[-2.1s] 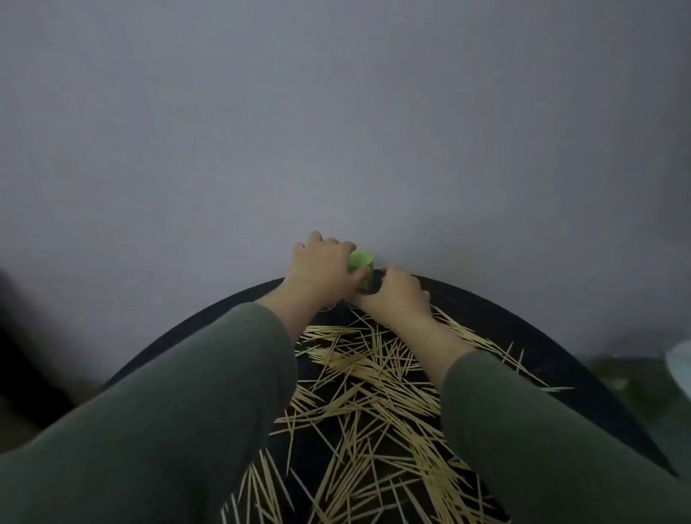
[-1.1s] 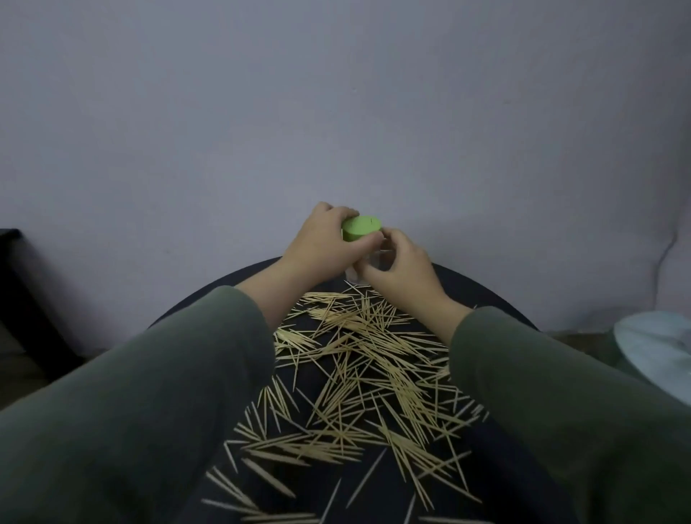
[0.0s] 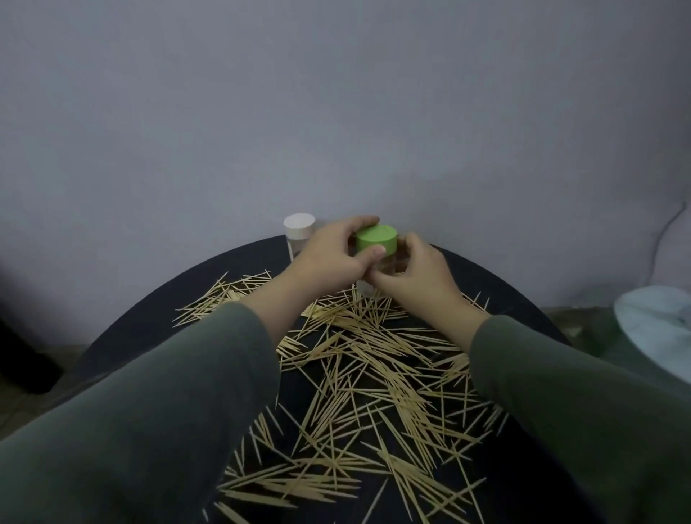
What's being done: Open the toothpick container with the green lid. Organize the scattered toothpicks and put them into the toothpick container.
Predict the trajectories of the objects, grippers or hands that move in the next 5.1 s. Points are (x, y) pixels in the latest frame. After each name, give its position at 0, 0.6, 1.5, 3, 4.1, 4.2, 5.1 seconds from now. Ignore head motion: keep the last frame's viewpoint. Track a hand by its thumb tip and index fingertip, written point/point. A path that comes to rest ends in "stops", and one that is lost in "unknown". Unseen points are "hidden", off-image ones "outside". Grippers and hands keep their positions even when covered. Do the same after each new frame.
green lid: (377, 238) (389, 238) (488, 339) hidden hidden hidden outside
clear toothpick container with label: (376, 272) (394, 276) outside outside stops
a few wooden toothpicks: hidden hidden outside outside (377, 457) (377, 449) (527, 408)
left hand: (381, 248)/(376, 214) (416, 245)/(394, 236) (531, 358)/(512, 325) outside outside (367, 515)/(373, 506) (464, 422)/(462, 381)
right hand: (361, 263)/(382, 245) (378, 287)/(402, 264) (532, 468)/(538, 397) outside (391, 455)/(384, 463) (394, 441)/(387, 449) (504, 400)/(494, 385)

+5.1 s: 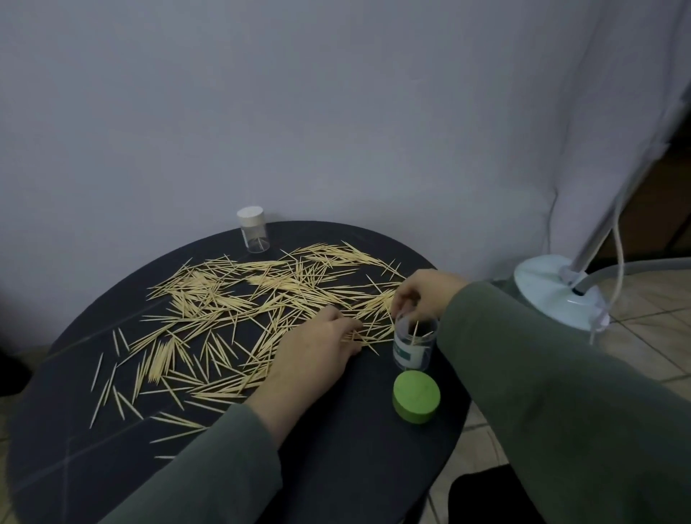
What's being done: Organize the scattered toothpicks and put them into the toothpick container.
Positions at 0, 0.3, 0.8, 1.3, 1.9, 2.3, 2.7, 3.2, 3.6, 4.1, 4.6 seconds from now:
a few wooden toothpicks: (415, 330) (400, 335) (400, 335) (400, 335) (400, 335) (400, 335) (400, 335) (400, 335) (400, 335) hidden hidden
bunch of wooden toothpicks: hidden hidden hidden hidden hidden hidden (369, 301) (369, 292) (377, 260) (387, 278) (400, 303)
bunch of wooden toothpicks: hidden hidden hidden hidden hidden hidden hidden (330, 300) (329, 282) (370, 274) (388, 293)
left hand: (364, 336)/(366, 312) (349, 323)/(349, 312) (340, 325)/(348, 313) (340, 322)/(339, 315) (334, 321)/(335, 316) (333, 312)/(331, 309) (323, 308)/(323, 303) (327, 296)/(327, 295) (327, 278)/(327, 277) (372, 275)/(381, 271) (391, 294)/(401, 288)
right hand: (397, 324)/(392, 316) (368, 322)/(366, 318) (384, 324)/(381, 319) (372, 310)/(359, 298) (371, 311)/(360, 304) (367, 309)/(359, 302) (365, 305)/(359, 298) (367, 289)/(366, 285) (383, 274)/(377, 270) (388, 295)/(380, 287) (400, 314)/(393, 309)

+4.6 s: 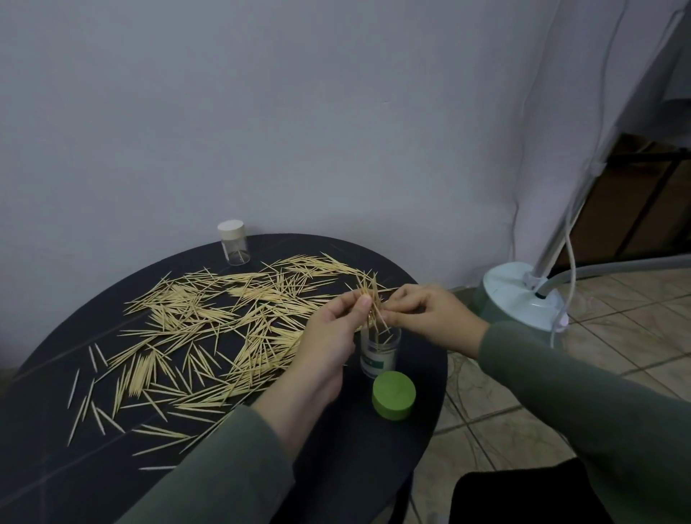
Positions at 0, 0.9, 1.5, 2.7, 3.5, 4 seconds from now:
bunch of wooden toothpicks: (377, 308) (381, 337) stops
bunch of wooden toothpicks: (366, 300) (378, 338) hidden hidden hidden hidden
bunch of wooden toothpicks: hidden hidden hidden (352, 271) (327, 286) (310, 286)
left hand: (368, 300)/(378, 295) (353, 295)/(360, 293) (336, 348)/(337, 348) (336, 266)/(343, 244) (320, 263)/(321, 253) (306, 256)/(306, 252)
right hand: (378, 318)/(371, 314) (393, 318)/(385, 304) (366, 314)/(366, 311) (356, 271)/(364, 273) (333, 272)/(332, 268) (311, 280)/(315, 273)

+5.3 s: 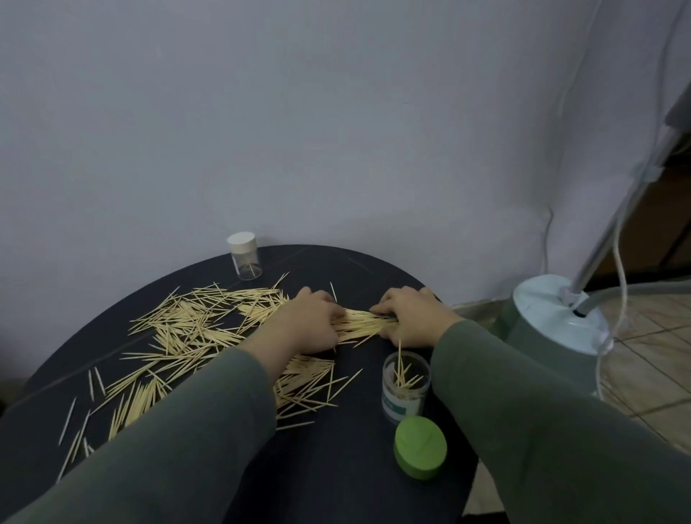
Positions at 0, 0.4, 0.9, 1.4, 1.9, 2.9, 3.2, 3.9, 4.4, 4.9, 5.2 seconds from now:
bunch of wooden toothpicks: (362, 323) (355, 326) (350, 327) (354, 330) (353, 329) (351, 330) (359, 323) (403, 307) (399, 309) (401, 342) (402, 361)
bunch of wooden toothpicks: hidden hidden hidden hidden hidden (326, 330) (327, 324) (358, 306) (370, 308) (383, 323) (394, 360)
left hand: (338, 331)/(349, 303) (327, 303)/(343, 280) (326, 312)/(326, 304) (346, 332)/(346, 304) (336, 330)/(338, 316) (324, 326)/(326, 316) (322, 327)/(323, 321) (368, 307)/(369, 307) (382, 310)/(385, 307) (393, 331)/(402, 326) (396, 354)/(403, 346)
right hand: (376, 328)/(365, 304) (375, 328)/(357, 303) (369, 323)/(358, 306) (368, 324)/(359, 317) (368, 324)/(359, 317) (363, 330)/(360, 319) (368, 323)/(369, 315) (401, 312)/(391, 302) (398, 320)/(391, 311) (397, 343)/(392, 334) (400, 362)/(393, 351)

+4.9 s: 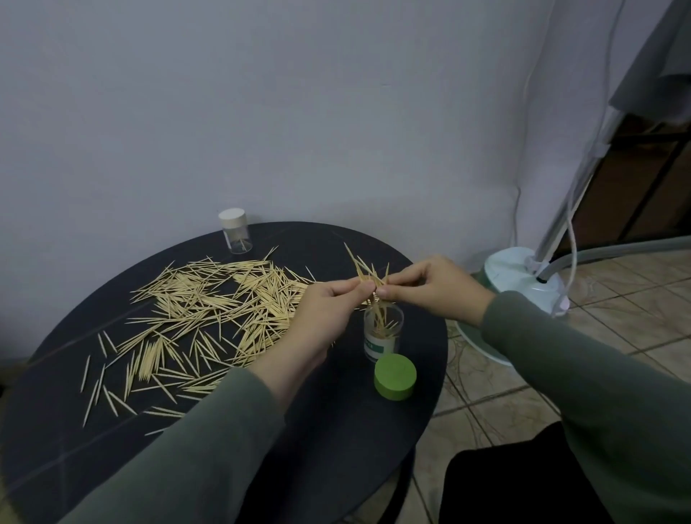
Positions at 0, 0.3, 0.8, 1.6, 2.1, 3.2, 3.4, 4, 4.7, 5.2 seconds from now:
bunch of wooden toothpicks: (379, 292) (380, 308) hidden hidden (373, 320) hidden hidden hidden hidden hidden
bunch of wooden toothpicks: (364, 280) (374, 311) hidden hidden (371, 322) hidden hidden hidden hidden hidden
bunch of wooden toothpicks: hidden hidden hidden hidden hidden (346, 291) (344, 290) (350, 260) (382, 282) (369, 319)
bunch of wooden toothpicks: hidden hidden hidden hidden hidden (329, 302) (326, 301) (329, 269) (367, 269) (365, 322)
left hand: (372, 282)/(380, 279) (375, 301)/(380, 296) (379, 298)/(382, 293) (358, 303)/(376, 306) (347, 330)/(315, 312) (322, 308)/(320, 303) (317, 303)/(317, 300) (320, 273)/(321, 274) (373, 277)/(373, 278) (375, 303)/(373, 289)
right hand: (375, 291)/(371, 286) (378, 308)/(372, 301) (376, 328)/(380, 294) (364, 328)/(363, 305) (374, 306)/(366, 285) (352, 293)/(348, 286) (351, 293)/(347, 286) (355, 268)/(354, 266) (382, 293)/(371, 284) (386, 309)/(369, 289)

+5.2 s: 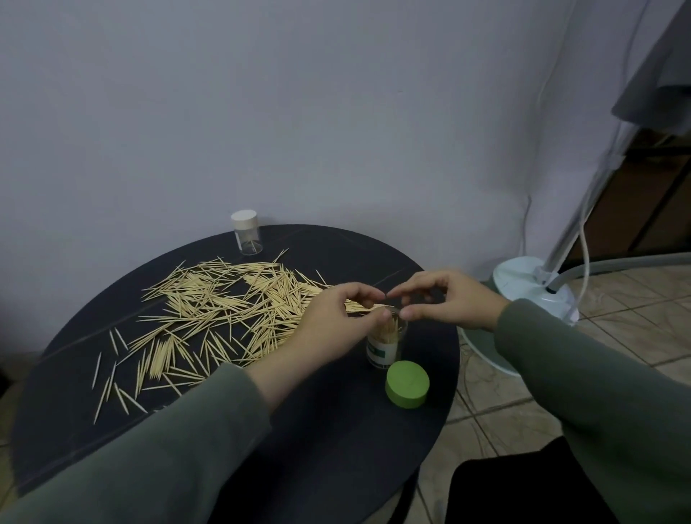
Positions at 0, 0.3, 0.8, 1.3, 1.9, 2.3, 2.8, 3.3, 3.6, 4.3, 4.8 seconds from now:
bunch of wooden toothpicks: hidden hidden hidden hidden (345, 305) (347, 305) (352, 294) (355, 291) (354, 272) (392, 294) (380, 327)
bunch of wooden toothpicks: hidden hidden hidden hidden (325, 309) (326, 308) (327, 301) (326, 294) (326, 277) (370, 290) (374, 325)
left hand: (389, 309)/(387, 294) (393, 323)/(388, 297) (354, 295)/(356, 276) (327, 314)/(325, 289) (324, 306)/(320, 300) (324, 303)/(322, 301) (322, 295)/(321, 294) (321, 290)/(321, 289) (324, 277)/(325, 276) (375, 292)/(379, 286) (376, 309)/(374, 281)
right hand: (401, 315)/(384, 294) (388, 344)/(374, 312) (398, 336)/(374, 305) (360, 303)/(357, 296) (352, 297)/(346, 292) (354, 299)/(349, 293) (361, 292)/(359, 286) (363, 291)/(361, 287) (354, 278)/(353, 277) (387, 311)/(382, 308) (379, 349)/(362, 301)

